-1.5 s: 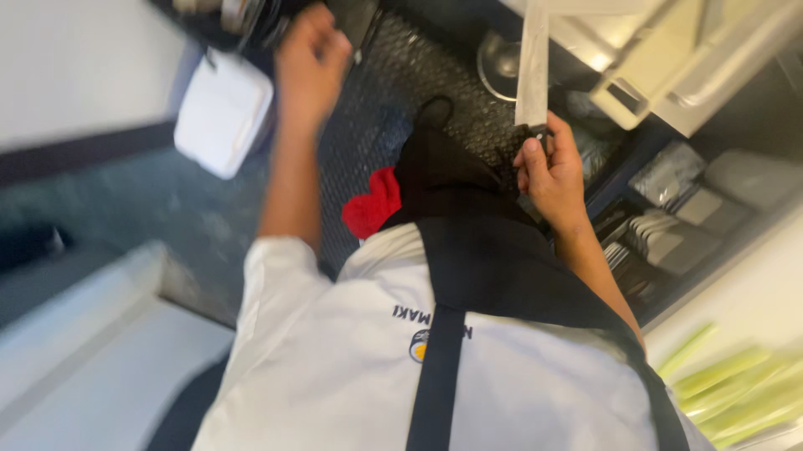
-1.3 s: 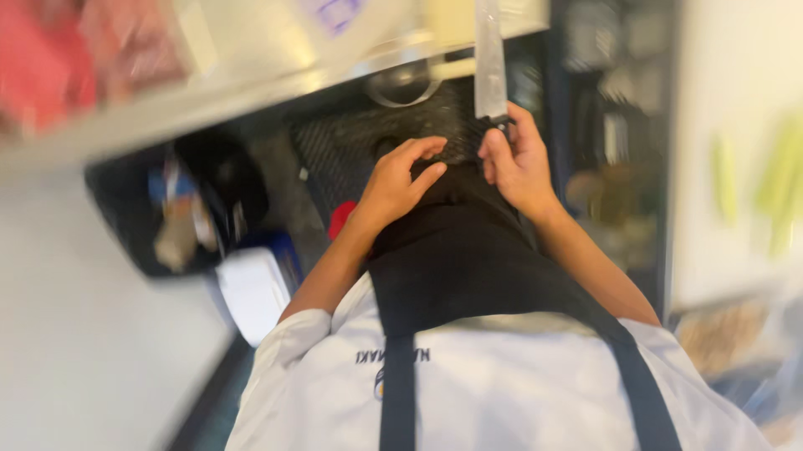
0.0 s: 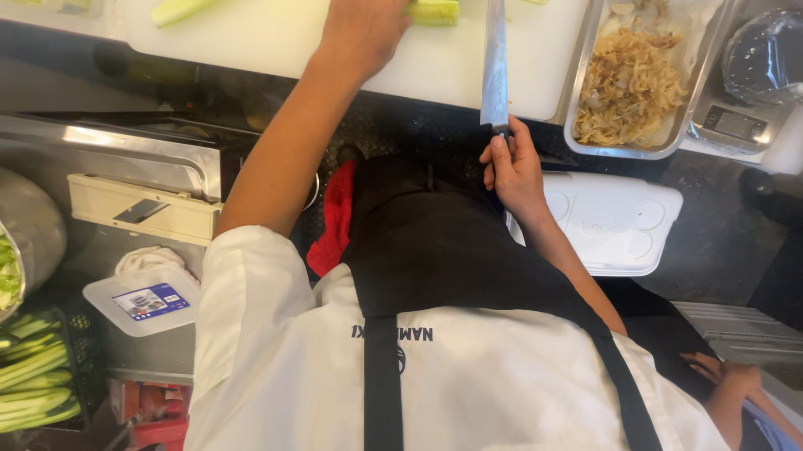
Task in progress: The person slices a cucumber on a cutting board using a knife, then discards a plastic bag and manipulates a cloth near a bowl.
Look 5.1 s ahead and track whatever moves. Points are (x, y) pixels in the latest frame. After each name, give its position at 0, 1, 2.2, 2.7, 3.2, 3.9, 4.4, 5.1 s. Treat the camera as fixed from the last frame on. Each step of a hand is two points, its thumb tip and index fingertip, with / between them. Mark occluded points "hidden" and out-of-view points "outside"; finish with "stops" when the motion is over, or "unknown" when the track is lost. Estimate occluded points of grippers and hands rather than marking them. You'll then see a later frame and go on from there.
kitchen knife with black handle: (496, 75) (468, 85) (361, 117) (336, 102) (329, 78) (491, 86) (550, 123) (484, 92)
short cucumber wedge: (420, 11) (411, 58) (374, 61) (362, 40) (349, 18) outside (242, 9) (242, 9)
tapered cucumber wedge: hidden hidden hidden hidden hidden outside outside (377, 4)
thin cucumber core strip: hidden hidden hidden (385, 16) (438, 26) (516, 39) stops
left hand: (407, 24)/(398, 12) (409, 70)/(409, 54) (402, 58)/(401, 39) (375, 28)/(369, 18) unknown
right hand: (493, 138)/(499, 111) (481, 140)/(487, 103) (383, 136)/(377, 100) (368, 142)/(359, 101) (392, 153)/(384, 116) (494, 151)/(512, 114) (529, 185)/(554, 154) (484, 161)/(502, 122)

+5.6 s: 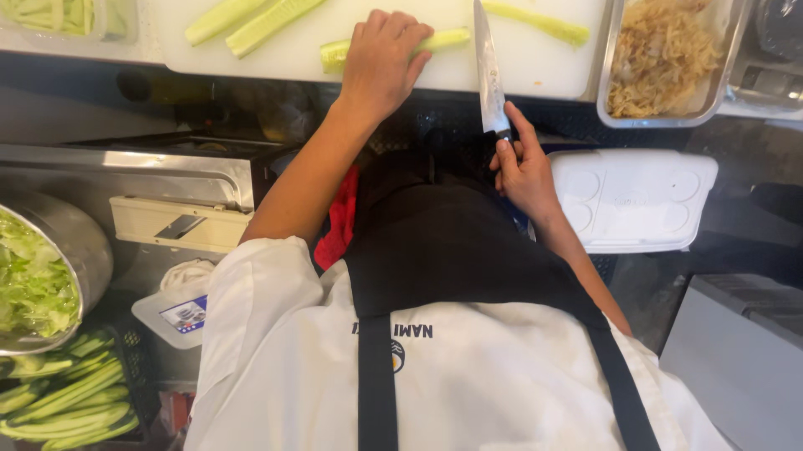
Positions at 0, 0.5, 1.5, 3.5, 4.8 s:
kitchen knife with black handle: (489, 78) (484, 80) (456, 62) (465, 95) (538, 53)
tapered cucumber wedge: (395, 46) (395, 45) (408, 39) (286, 44) (286, 44)
left hand: (426, 54)/(428, 30) (428, 50)/(427, 36) (360, 61)/(355, 52) (448, 22)/(444, 4) unknown
right hand: (499, 144)/(509, 105) (497, 143)/(504, 105) (469, 111)/(474, 71) (482, 158)/(485, 117) (532, 126)/(550, 89)

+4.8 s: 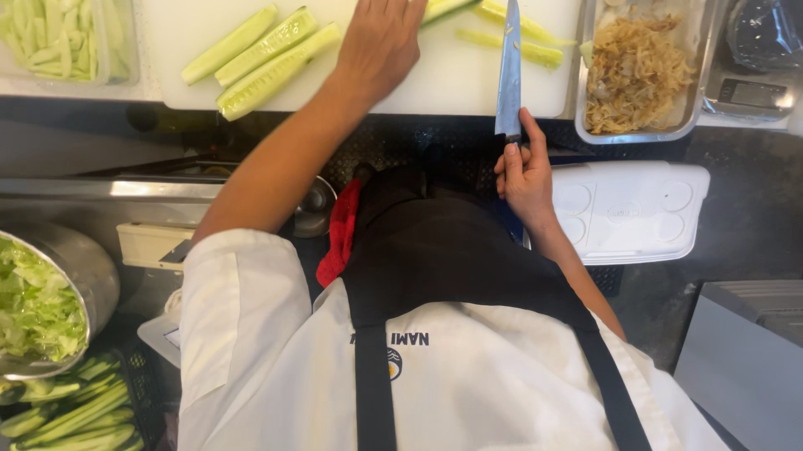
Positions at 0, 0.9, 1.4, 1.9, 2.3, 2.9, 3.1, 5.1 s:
kitchen knife with black handle: (509, 78) (474, 97) (481, 90) (466, 76) (445, 85) (417, 112) (410, 87) (513, 73)
tapered cucumber wedge: (279, 71) (279, 71) (279, 71) (279, 71) (279, 71) (279, 71) (279, 71) (259, 68)
wide cucumber wedge: hidden (394, 70) (393, 69) (392, 69) (391, 74) (378, 78) (376, 70) (303, 56)
right hand: (508, 147)/(523, 111) (488, 155)/(493, 120) (489, 145)/(496, 108) (482, 127)/(484, 92) (466, 131)/(467, 94) (446, 160)/(444, 123) (437, 131)/(436, 92) (520, 140)/(532, 101)

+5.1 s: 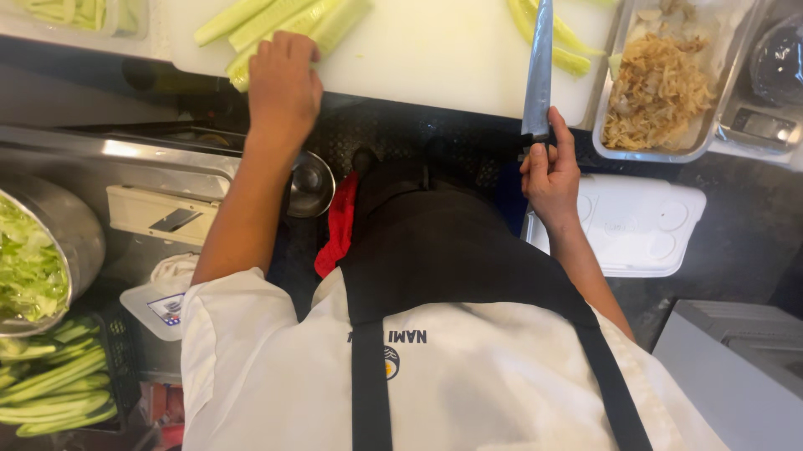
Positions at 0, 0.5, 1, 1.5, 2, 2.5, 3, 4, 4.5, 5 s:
kitchen knife with black handle: (538, 78) (545, 82) (537, 79) (505, 96) (496, 82) (470, 78) (443, 72) (382, 109) (388, 117) (543, 91)
tapered cucumber wedge: (284, 40) (211, 11) stops
wide cucumber wedge: (326, 33) (263, 32) stops
narrow cucumber wedge: hidden hidden (377, 1) (425, 61) (425, 61) (414, 67) (415, 63) (432, 64) (439, 64) (431, 70)
right hand: (535, 146)/(553, 109) (534, 152)/(555, 117) (529, 149)/(550, 113) (507, 160)/(521, 124) (506, 141)/(513, 107) (487, 129)/(492, 93) (464, 118)/(467, 80) (401, 134)/(398, 97) (416, 158)/(411, 119) (526, 156)/(549, 125)

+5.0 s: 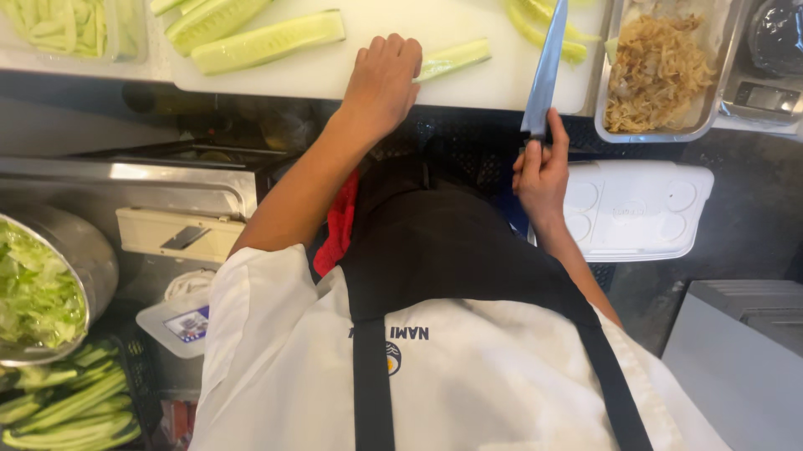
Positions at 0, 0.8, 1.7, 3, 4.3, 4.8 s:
kitchen knife with black handle: (543, 78) (595, 90) (538, 119) (481, 87) (384, 101) (357, 118)
narrow cucumber wedge: (429, 65) (246, 0) stops
pale cucumber wedge: hidden hidden (418, 60) (425, 62) (263, 22) (263, 22)
left hand: (410, 82)/(410, 65) outside (442, 81)/(464, 44) (427, 75)/(430, 60) unknown
right hand: (530, 144)/(551, 111) (568, 156)/(598, 128) (536, 178)/(554, 145) (493, 137)/(503, 98) (410, 146)/(409, 108) (388, 155)/(380, 117)

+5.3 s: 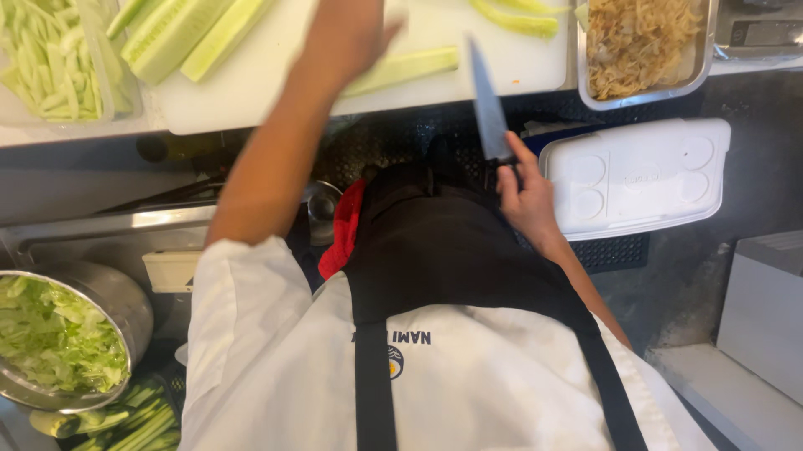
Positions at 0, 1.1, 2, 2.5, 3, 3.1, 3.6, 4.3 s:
kitchen knife with black handle: (488, 110) (535, 63) (458, 85) (449, 67) (452, 68) (462, 63) (442, 70) (435, 84)
long cucumber wedge: hidden outside (381, 63) (375, 64) (371, 68) (372, 68) (368, 73) (378, 55)
left hand: (402, 64)/(401, 29) outside (380, 75)/(384, 59) (375, 78)/(375, 61) (344, 102)/(335, 76) (342, 102)/(335, 76) (343, 105)/(336, 81) (344, 93)/(338, 72)
right hand: (496, 169)/(504, 131) (534, 133)/(552, 95) (484, 139)/(483, 104) (468, 115)/(468, 76) (478, 120)/(477, 81) (483, 115)/(484, 77) (466, 113)/(464, 74) (464, 128)/(460, 91)

